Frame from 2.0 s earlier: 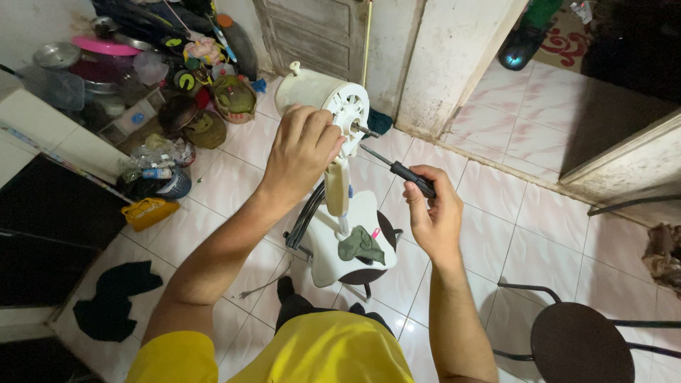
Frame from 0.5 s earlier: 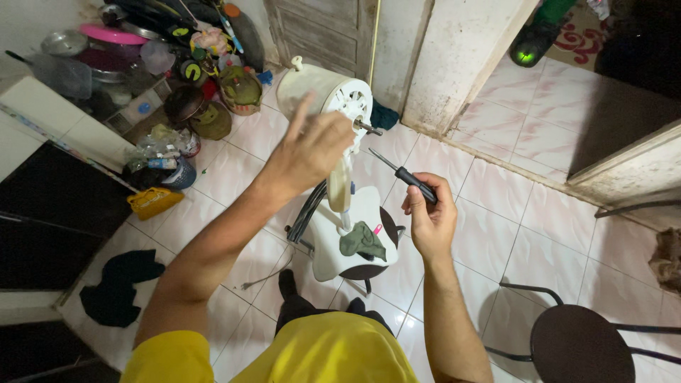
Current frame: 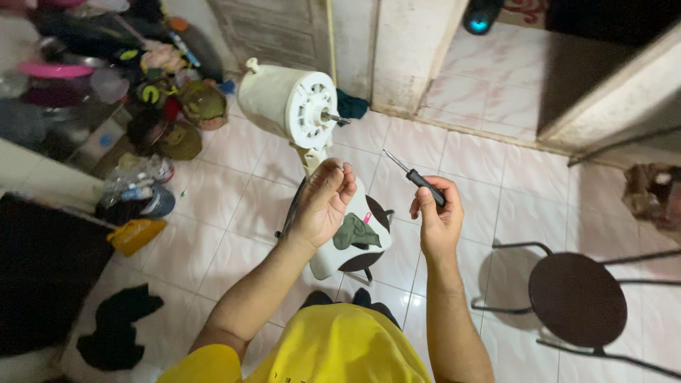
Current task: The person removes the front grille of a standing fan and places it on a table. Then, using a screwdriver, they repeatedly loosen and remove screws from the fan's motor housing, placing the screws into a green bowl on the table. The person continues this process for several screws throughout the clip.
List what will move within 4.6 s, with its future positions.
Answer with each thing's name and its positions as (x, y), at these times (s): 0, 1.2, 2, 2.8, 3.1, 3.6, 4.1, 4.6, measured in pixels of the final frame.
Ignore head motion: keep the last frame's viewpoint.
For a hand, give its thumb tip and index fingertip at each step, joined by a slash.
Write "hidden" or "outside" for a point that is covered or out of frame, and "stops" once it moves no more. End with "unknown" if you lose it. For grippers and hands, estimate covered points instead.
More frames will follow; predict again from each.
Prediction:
black-handled screwdriver: (417, 179) (664, 264) outside outside outside outside (559, 120) (453, 122)
small metal screw: (343, 168) (583, 214) hidden hidden hidden hidden hidden hidden
left hand: (335, 174)/(337, 166) (576, 216)/(580, 212) outside outside outside (654, 61)/(654, 60) (493, 125)/(489, 123) (369, 181)/(366, 173)
right hand: (423, 188)/(425, 182) (668, 275)/(665, 271) outside outside outside outside (566, 127)/(555, 133) (462, 132)/(448, 142)

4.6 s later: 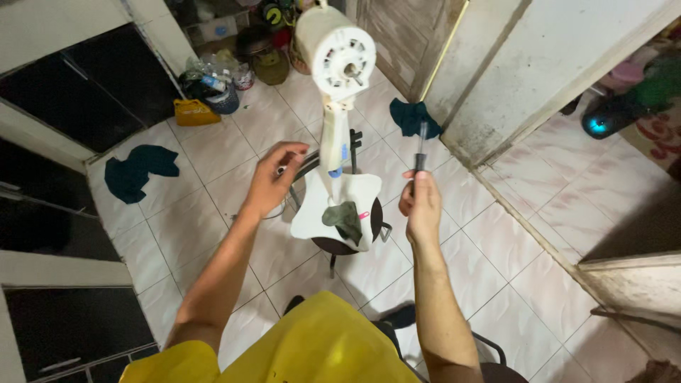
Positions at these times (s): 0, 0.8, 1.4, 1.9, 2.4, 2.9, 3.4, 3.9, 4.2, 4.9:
black-handled screwdriver: (420, 160) (366, 104) (361, 85) (347, 79) (347, 78) (345, 72) stops
left hand: (300, 158)/(305, 150) (339, 95)/(326, 18) (317, 63)/(323, 24) stops
right hand: (421, 173)/(405, 176) (370, 115)/(371, 118) (365, 101)/(369, 96) (351, 91)/(361, 88) (352, 92)/(362, 90) (352, 78)/(356, 91) (343, 68)/(349, 82) (350, 78)/(355, 80) (344, 61)/(358, 87) (350, 69)/(357, 80)

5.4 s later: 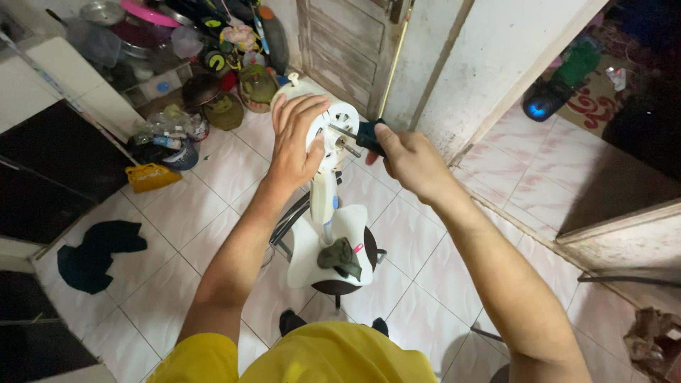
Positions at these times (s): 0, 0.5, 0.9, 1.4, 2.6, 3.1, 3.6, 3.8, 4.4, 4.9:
right hand: (377, 126)/(374, 157) (364, 162)/(363, 145) (373, 163)/(374, 141) (370, 148)/(383, 153) (375, 145)/(387, 161) (372, 144)/(388, 154) (369, 151)/(377, 148) (377, 136)/(390, 149) (378, 139)/(395, 152) (384, 130)/(392, 148)

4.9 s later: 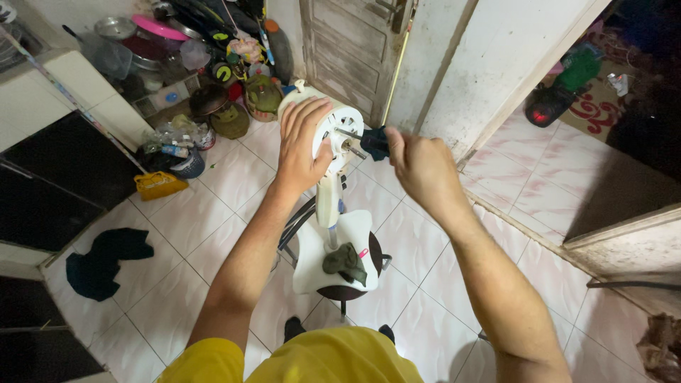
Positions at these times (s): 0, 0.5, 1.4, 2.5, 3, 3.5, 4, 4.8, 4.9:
left hand: (327, 142)/(327, 105) (328, 142)/(329, 106) (328, 142)/(329, 106) (327, 141)/(327, 104) (325, 140)/(326, 103) (326, 140)/(326, 103) (328, 142)/(327, 104) (333, 135)/(336, 124) (334, 136)/(335, 124)
right hand: (384, 131)/(392, 149) (377, 147)/(392, 148) (379, 158)/(381, 145) (384, 134)/(391, 153) (372, 151)/(385, 148) (376, 165)/(372, 146) (376, 159)/(376, 146) (364, 154)/(385, 154) (365, 149)/(383, 149)

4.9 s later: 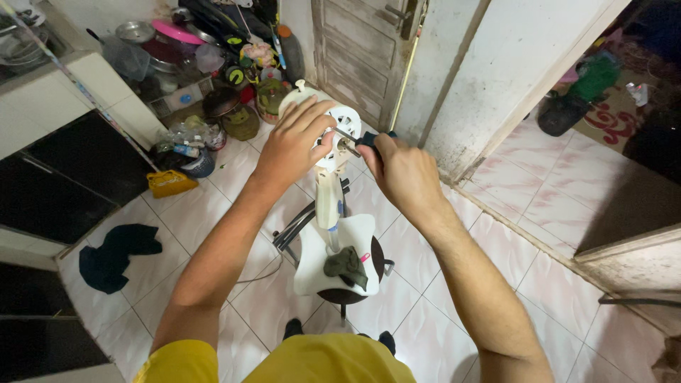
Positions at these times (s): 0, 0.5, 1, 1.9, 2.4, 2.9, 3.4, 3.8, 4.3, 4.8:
black-handled screwdriver: (361, 144) (359, 141) (375, 146) (366, 149) (357, 146) (354, 138) (382, 158) (383, 161) (407, 168) (502, 244)
small metal screw: hidden hidden hidden hidden hidden hidden hidden hidden (321, 143) (435, 222)
left hand: (330, 136)/(330, 125) (329, 136)/(327, 124) (328, 134)/(328, 124) (331, 140)/(325, 125) (329, 139)/(327, 124) (326, 137)/(324, 121) (328, 136)/(324, 125) (328, 139)/(329, 123) (319, 142)/(324, 142) (430, 213)/(430, 216)
right hand: (359, 149)/(377, 150) (359, 150)/(377, 147) (378, 155)/(384, 141) (369, 157)/(380, 151) (359, 153)/(371, 148) (360, 154)/(367, 139) (386, 167)/(390, 159) (386, 169)/(389, 164) (412, 177)/(412, 172) (508, 257)/(501, 254)

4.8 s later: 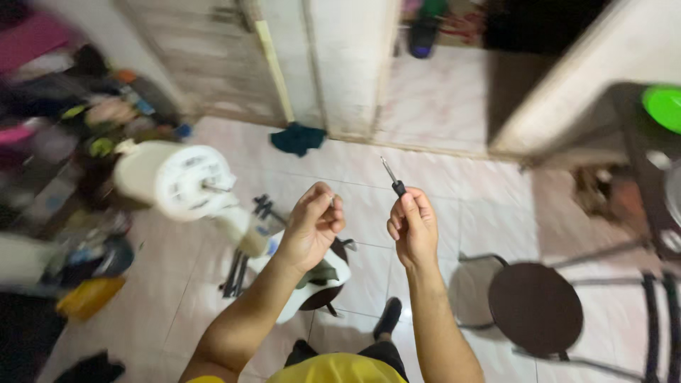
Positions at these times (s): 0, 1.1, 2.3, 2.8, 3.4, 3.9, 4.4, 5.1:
black-handled screwdriver: (399, 187) outside outside outside (631, 91) (429, 132) (291, 166) (237, 147)
left hand: (324, 196)/(326, 198) (628, 159)/(628, 168) (645, 124)/(644, 122) (642, 83)/(642, 80) (568, 54)/(567, 49) (359, 157)/(355, 148) (235, 209)/(172, 190) (206, 165)/(170, 113)
right hand: (408, 196)/(403, 195) outside outside outside (636, 103)/(629, 97) (444, 133)/(427, 140) (309, 173)/(300, 170) (253, 154)/(249, 149)

